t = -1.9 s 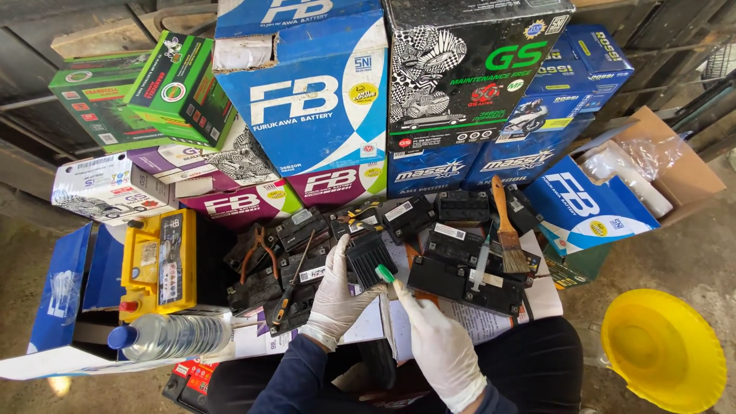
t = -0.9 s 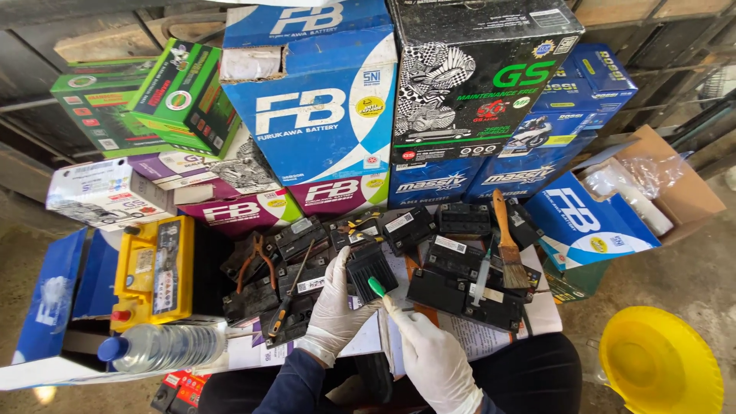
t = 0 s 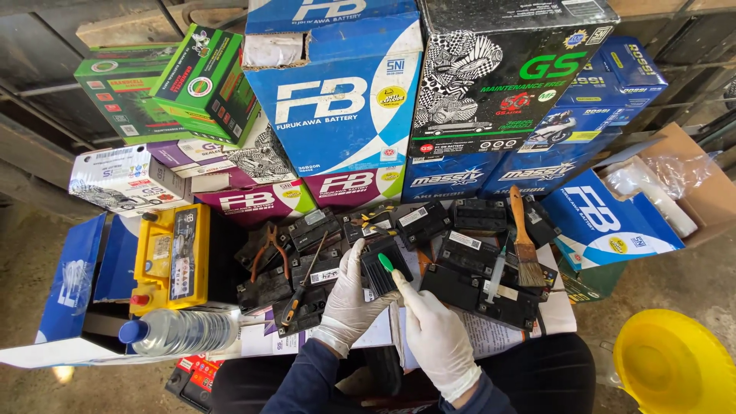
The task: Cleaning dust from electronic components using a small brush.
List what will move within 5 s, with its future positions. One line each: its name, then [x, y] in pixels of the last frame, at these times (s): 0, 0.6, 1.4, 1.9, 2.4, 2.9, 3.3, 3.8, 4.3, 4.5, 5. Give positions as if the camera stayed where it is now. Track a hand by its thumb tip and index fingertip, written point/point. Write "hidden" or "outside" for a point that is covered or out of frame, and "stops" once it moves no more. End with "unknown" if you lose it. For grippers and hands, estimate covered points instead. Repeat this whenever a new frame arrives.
green toothbrush: [396, 275] [408, 271] [407, 289] [399, 287] [424, 275] [388, 284] [383, 286] [405, 252] [391, 259] [384, 265] [390, 260]
right hand: [412, 305]/[397, 273] [422, 301]/[411, 268] [421, 321]/[407, 288] [416, 319]/[400, 286] [434, 305]/[425, 272] [402, 313]/[389, 282] [398, 314]/[383, 282] [418, 279]/[407, 247] [407, 283]/[392, 248] [397, 291]/[383, 257] [406, 285]/[388, 252]

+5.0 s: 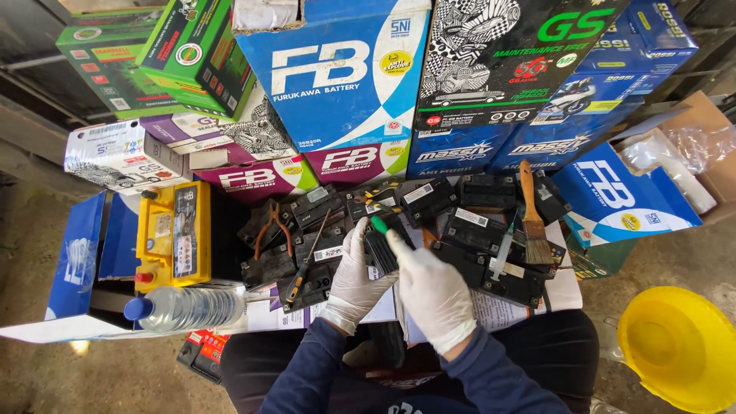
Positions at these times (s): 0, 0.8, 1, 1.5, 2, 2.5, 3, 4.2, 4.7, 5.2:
green toothbrush: [391, 237] [387, 254] [404, 256] [398, 247] [402, 240] [419, 263] [431, 279] [406, 245] stops
left hand: [401, 270]/[362, 220] [400, 271]/[361, 221] [402, 268]/[364, 220] [401, 269]/[364, 221] [401, 268]/[367, 220] [402, 268]/[367, 219] [401, 267]/[373, 221] [387, 233]/[378, 224] [388, 225]/[377, 224] [383, 220]/[372, 225]
right hand: [408, 262]/[390, 228] [403, 279]/[388, 246] [418, 284]/[406, 252] [411, 273]/[399, 243] [419, 263]/[403, 236] [432, 289]/[424, 263] [447, 308]/[434, 279] [402, 256]/[404, 243] [398, 260]/[400, 248] [387, 259]/[390, 255]

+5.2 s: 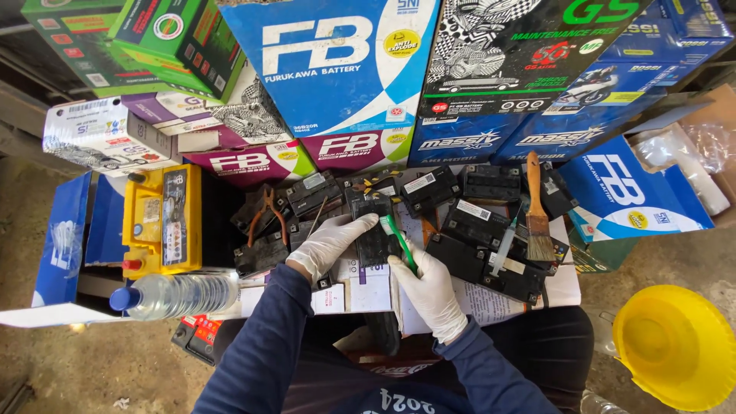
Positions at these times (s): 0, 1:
left hand: [384, 215]/[372, 218] [385, 276]/[361, 202]
right hand: [387, 256]/[390, 251] [415, 266]/[407, 249]

